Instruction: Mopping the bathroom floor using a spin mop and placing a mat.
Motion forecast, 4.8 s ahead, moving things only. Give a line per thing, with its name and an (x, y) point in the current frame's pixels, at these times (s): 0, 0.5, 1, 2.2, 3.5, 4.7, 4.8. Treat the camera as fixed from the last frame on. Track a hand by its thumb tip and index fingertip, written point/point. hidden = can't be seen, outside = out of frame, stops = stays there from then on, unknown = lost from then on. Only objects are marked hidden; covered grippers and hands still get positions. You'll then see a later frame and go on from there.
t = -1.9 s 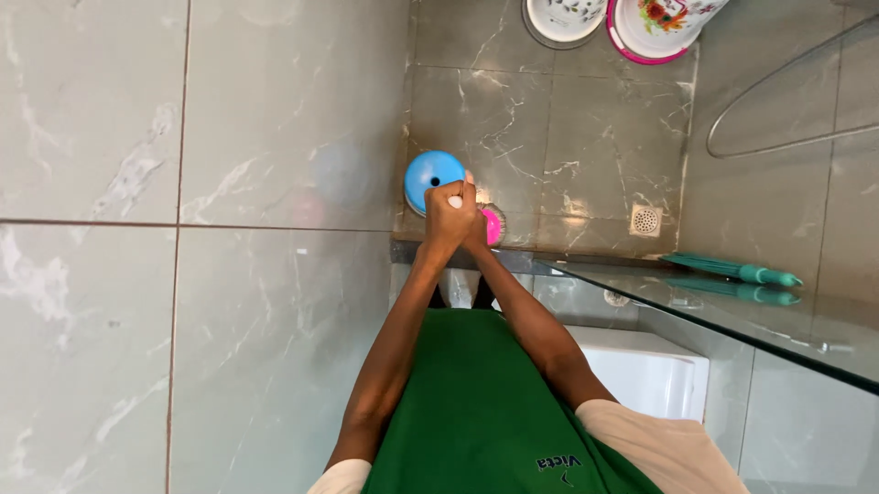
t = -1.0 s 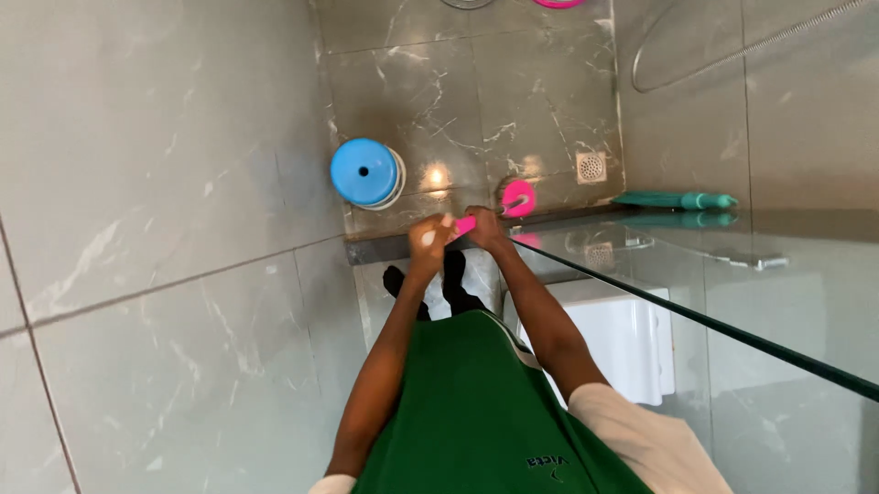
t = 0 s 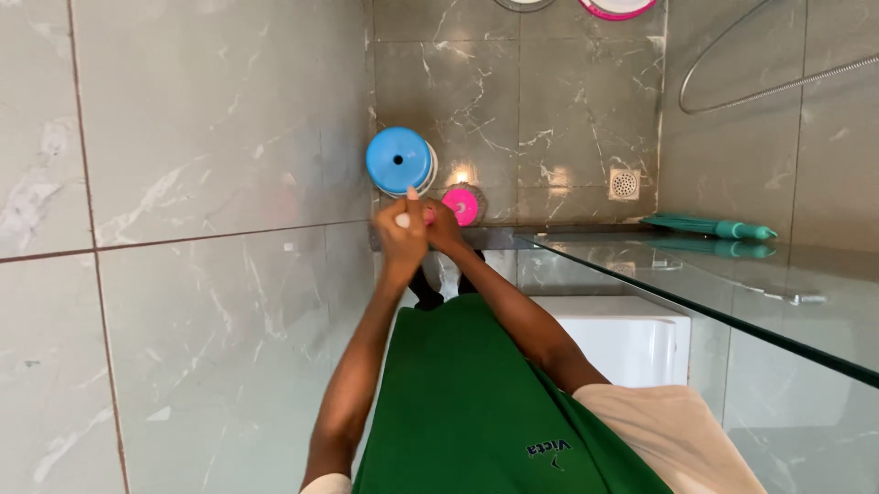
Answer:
pink spin mop: (433, 214) (476, 228) (477, 288) (621, 386) (645, 323) (529, 309) (520, 306)
left hand: (419, 195)/(423, 214) (529, 252)/(510, 264) (491, 344)/(476, 355) (609, 477)/(591, 472) (653, 353)/(640, 350) (458, 320)/(465, 304) (446, 322)/(448, 305)
right hand: (417, 216)/(426, 212) (467, 228)/(466, 224) (455, 284)/(457, 272) (574, 360)/(573, 355) (591, 313)/(608, 304) (469, 302)/(477, 296) (455, 301)/(463, 295)

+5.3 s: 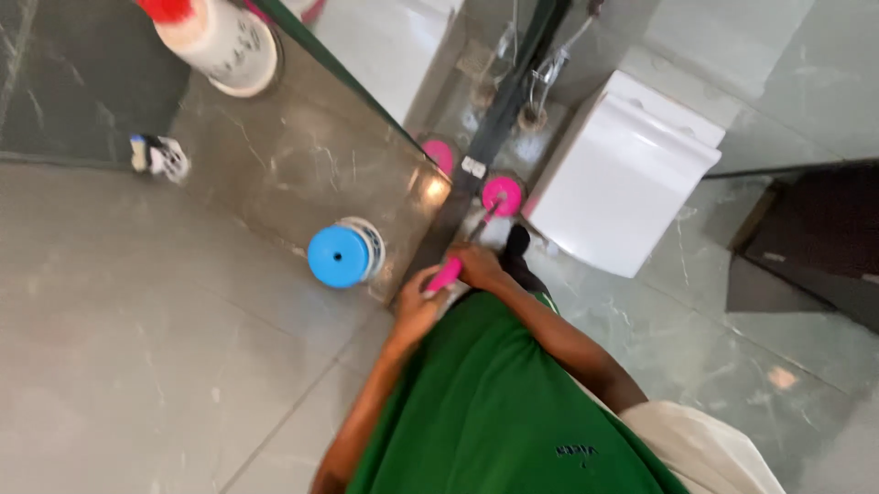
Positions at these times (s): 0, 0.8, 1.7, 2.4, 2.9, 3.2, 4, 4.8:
pink spin mop: (474, 235) (547, 163) (593, 101) (595, 117) (573, 133) (573, 153) (526, 198) (492, 350)
left hand: (450, 285)/(444, 269) (664, 105)/(638, 115) (641, 144)/(624, 149) (640, 169)/(622, 181) (600, 187)/(588, 190) (595, 211)/(589, 203) (539, 260)/(534, 258) (534, 427)/(530, 422)
right hand: (453, 270)/(449, 260) (575, 128)/(565, 135) (557, 131)/(555, 131) (560, 146)/(561, 151) (546, 158)/(544, 160) (548, 175)/(543, 175) (504, 208)/(505, 210) (489, 329)/(492, 330)

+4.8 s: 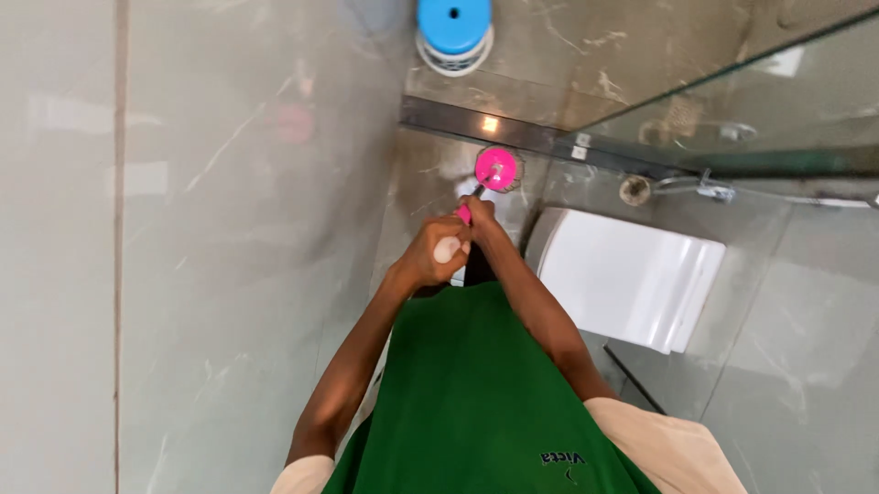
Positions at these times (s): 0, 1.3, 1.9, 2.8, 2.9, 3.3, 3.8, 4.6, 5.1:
pink spin mop: (475, 196) (477, 290) (472, 315) (433, 332) (451, 342) (440, 353) (366, 366) (430, 378) (370, 296)
left hand: (466, 248)/(469, 242) (507, 409)/(495, 405) (462, 429)/(446, 426) (453, 464)/(444, 460) (460, 479)/(452, 474) (408, 462)/(403, 459) (379, 484)/(374, 486) outside (366, 413)/(360, 414)
right hand: (462, 197)/(462, 201) (480, 293)/(476, 296) (474, 298)/(467, 299) (449, 318)/(448, 320) (465, 328)/(465, 330) (449, 320)/(447, 323) (384, 347)/(385, 349) (444, 351)/(442, 354) (385, 284)/(387, 284)

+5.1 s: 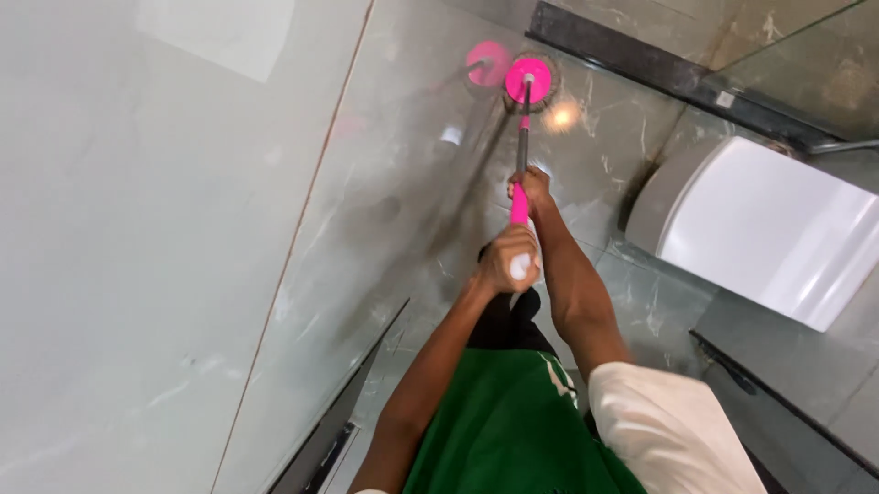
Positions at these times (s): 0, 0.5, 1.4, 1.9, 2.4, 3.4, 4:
pink spin mop: (522, 154) (504, 191) (582, 328) (474, 319) (612, 377) (659, 402) (709, 448)
left hand: (534, 260)/(527, 258) (520, 302)/(516, 301) (571, 457)/(564, 453) (491, 451)/(485, 449) outside outside outside
right hand: (508, 173)/(512, 172) (493, 208)/(492, 209) (564, 302)/(563, 304) (468, 298)/(468, 300) (589, 364)/(593, 361) (602, 373)/(599, 374) (650, 410)/(648, 411)

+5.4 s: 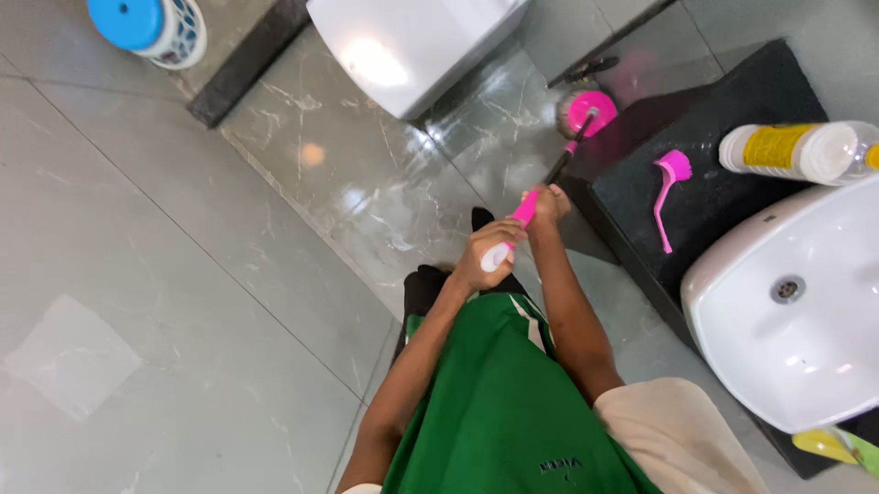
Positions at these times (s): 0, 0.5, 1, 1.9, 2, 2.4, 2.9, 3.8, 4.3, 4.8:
pink spin mop: (556, 170) (555, 156) (441, 182) (466, 244) (443, 246) (334, 337) (367, 360) (437, 368) (386, 425) (390, 380)
left hand: (512, 255)/(516, 245) (511, 231)/(509, 226) (391, 266)/(380, 262) (436, 343)/(430, 341) (422, 352)/(415, 353) (349, 424)/(346, 427) (445, 429)/(431, 427) (484, 490)/(478, 493) outside (461, 440)/(426, 423)
right hand: (538, 185)/(545, 185) (538, 169)/(535, 170) (438, 191)/(434, 195) (468, 241)/(468, 242) (454, 245)/(456, 248) (357, 315)/(361, 316) (397, 339)/(400, 341) (454, 337)/(453, 338) (415, 425)/(418, 421) (426, 397)/(422, 391)

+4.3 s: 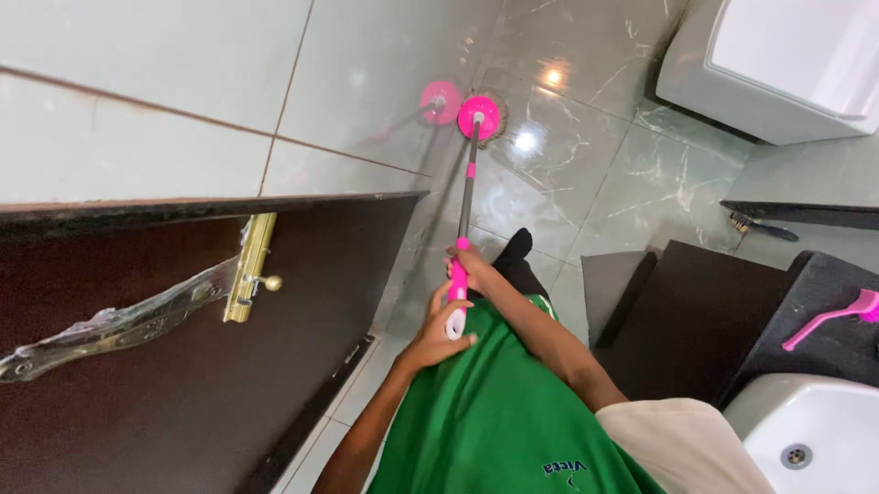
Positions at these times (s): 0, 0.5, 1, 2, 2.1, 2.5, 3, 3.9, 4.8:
pink spin mop: (466, 213) (485, 196) (532, 69) (496, 86) (477, 123) (443, 213) (533, 259) (525, 305) (523, 361)
left hand: (471, 331)/(466, 306) (497, 294)/(478, 253) (543, 170)/(522, 135) (495, 182)/(486, 154) (471, 221)/(465, 194) (429, 315)/(438, 292) (520, 385)/(533, 394) (458, 397)/(456, 398) (489, 487)/(497, 484)
right hand: (446, 248)/(450, 248) (476, 243)/(477, 236) (517, 136)/(520, 125) (470, 145)/(492, 123) (451, 174)/(474, 154) (425, 242)/(431, 232) (506, 278)/(505, 283) (482, 300)/(483, 301) (504, 338)/(505, 345)

